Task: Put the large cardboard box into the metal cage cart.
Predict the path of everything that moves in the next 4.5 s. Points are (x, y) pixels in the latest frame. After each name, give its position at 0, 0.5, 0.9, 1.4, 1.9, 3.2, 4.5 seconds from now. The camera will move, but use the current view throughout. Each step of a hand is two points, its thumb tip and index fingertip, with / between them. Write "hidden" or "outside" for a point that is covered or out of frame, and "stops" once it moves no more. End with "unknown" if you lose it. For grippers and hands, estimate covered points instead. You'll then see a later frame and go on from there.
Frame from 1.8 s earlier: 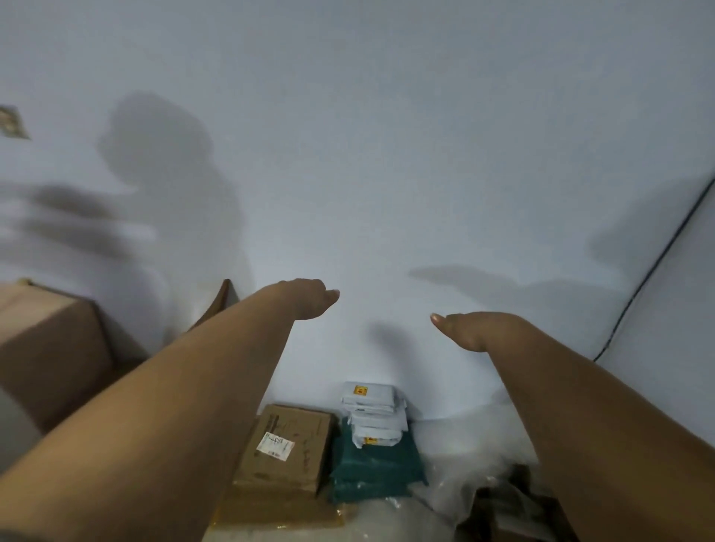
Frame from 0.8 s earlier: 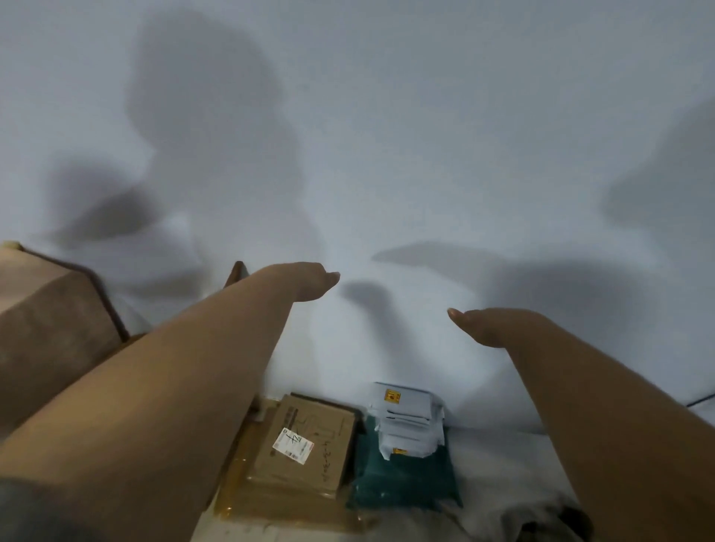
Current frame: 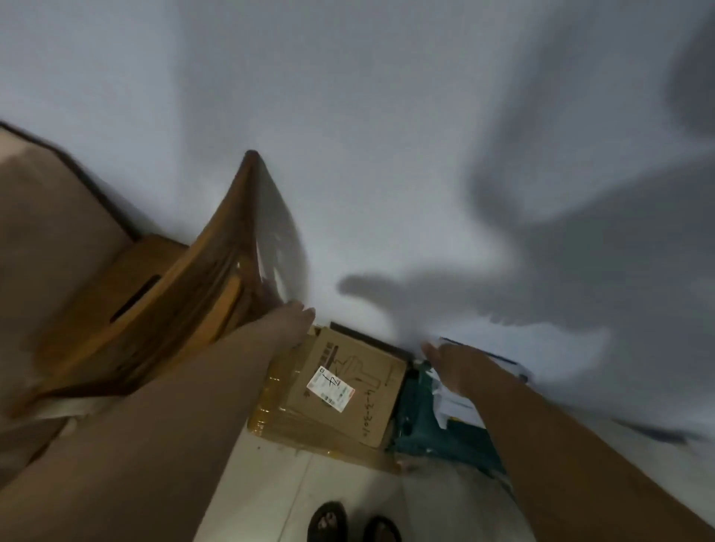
large flat cardboard box: (346, 387) (346, 387) (350, 388) (348, 394) (338, 350) hidden hidden
right hand: (424, 342)/(436, 357) (387, 408)/(395, 421) (379, 400)/(387, 418) (383, 408)/(397, 409) (399, 362)/(416, 359) unknown

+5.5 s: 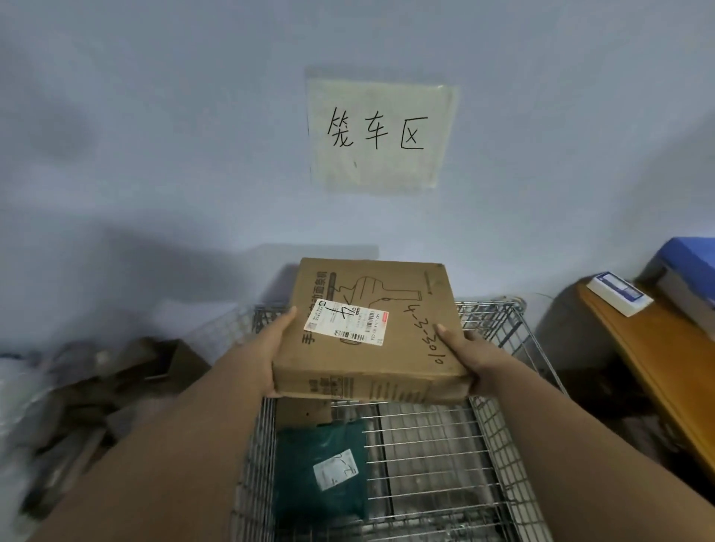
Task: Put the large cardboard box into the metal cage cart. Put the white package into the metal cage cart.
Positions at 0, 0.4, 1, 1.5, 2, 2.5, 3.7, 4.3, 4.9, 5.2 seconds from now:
large flat cardboard box: (371, 327) (402, 345) (410, 408) (396, 450) (364, 483) (368, 482) (400, 405) (398, 402) (432, 370) (432, 370)
left hand: (306, 311)/(309, 339) (341, 348)/(351, 372) (359, 408)/(366, 437) (350, 445)/(358, 468) (320, 474)/(316, 495) (318, 468)/(316, 484) (369, 429)/(369, 429) (373, 413)/(363, 390) (379, 260)/(360, 248) (369, 175)/(341, 156)
right hand: (432, 326)/(442, 340) (450, 345)/(459, 347) (454, 408)/(462, 407) (432, 442)/(443, 445) (398, 484)/(407, 479) (399, 496)/(411, 486) (431, 408)/(432, 407) (412, 403)/(420, 388) (415, 272)/(415, 257) (451, 164)/(439, 162)

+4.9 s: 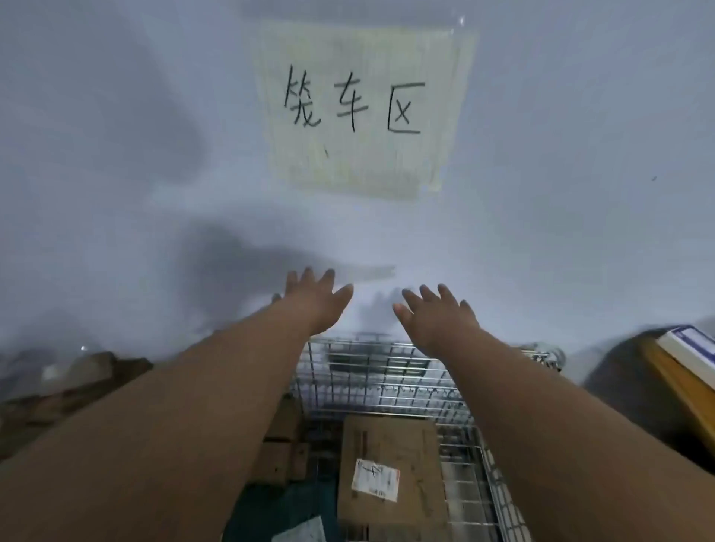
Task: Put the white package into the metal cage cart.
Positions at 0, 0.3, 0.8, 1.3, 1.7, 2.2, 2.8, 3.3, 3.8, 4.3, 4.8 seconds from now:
left hand: (349, 286)/(331, 269) (296, 151)/(268, 126) unknown
right hand: (401, 307)/(405, 286) (437, 139)/(432, 147) (49, 69)/(158, 126) unknown

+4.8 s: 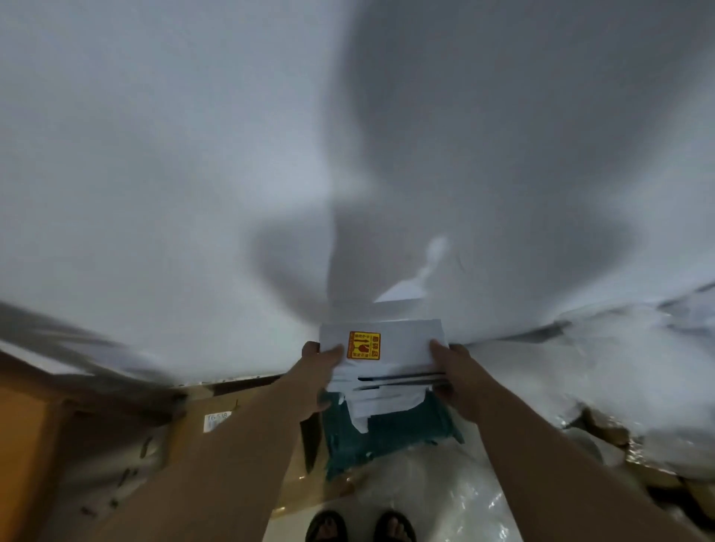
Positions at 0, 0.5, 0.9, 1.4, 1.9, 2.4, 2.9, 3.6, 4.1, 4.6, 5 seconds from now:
white package with yellow sticker: (382, 351) (464, 234) hidden hidden hidden hidden hidden hidden hidden outside outside
left hand: (346, 348)/(334, 355) (320, 164)/(305, 246) unknown
right hand: (427, 342)/(431, 350) (605, 172)/(593, 246) unknown

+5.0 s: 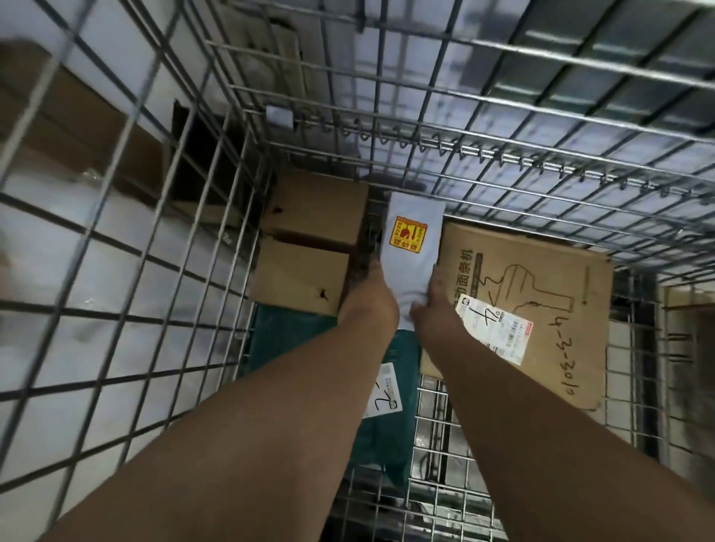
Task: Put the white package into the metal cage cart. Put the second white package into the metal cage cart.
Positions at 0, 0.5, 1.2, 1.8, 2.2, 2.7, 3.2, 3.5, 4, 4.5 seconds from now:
left hand: (382, 294)/(373, 253) (414, 146)/(386, 141) unknown
right hand: (412, 306)/(426, 265) (497, 189)/(508, 165) unknown

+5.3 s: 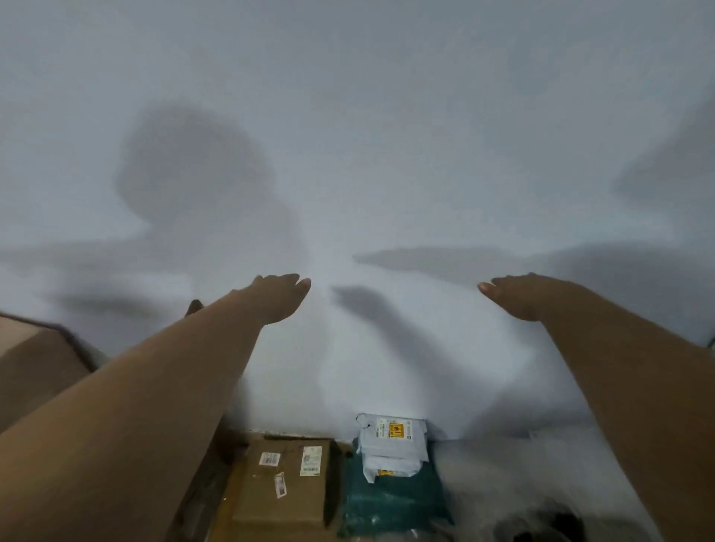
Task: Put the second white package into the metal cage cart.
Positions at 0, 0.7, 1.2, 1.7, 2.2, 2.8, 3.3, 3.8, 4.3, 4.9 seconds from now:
white package with label and yellow sticker: (392, 436) (392, 436) (392, 435) (397, 430) (409, 371) (382, 271) (386, 262) (467, 278) (650, 398) hidden
left hand: (307, 272)/(288, 298) (339, 376)/(337, 387) (364, 441)/(358, 450) (373, 430)/(373, 436) (379, 370)/(377, 376) (329, 262)/(329, 279) (332, 253)/(326, 266) (406, 258)/(406, 269) (551, 333)/(561, 349) outside
right hand: (479, 282)/(495, 279) (440, 384)/(449, 381) (421, 447)/(431, 452) (426, 435)/(422, 447) (445, 378)/(440, 387) (430, 274)/(428, 276) (442, 264)/(437, 272) (529, 301)/(526, 300) outside unknown

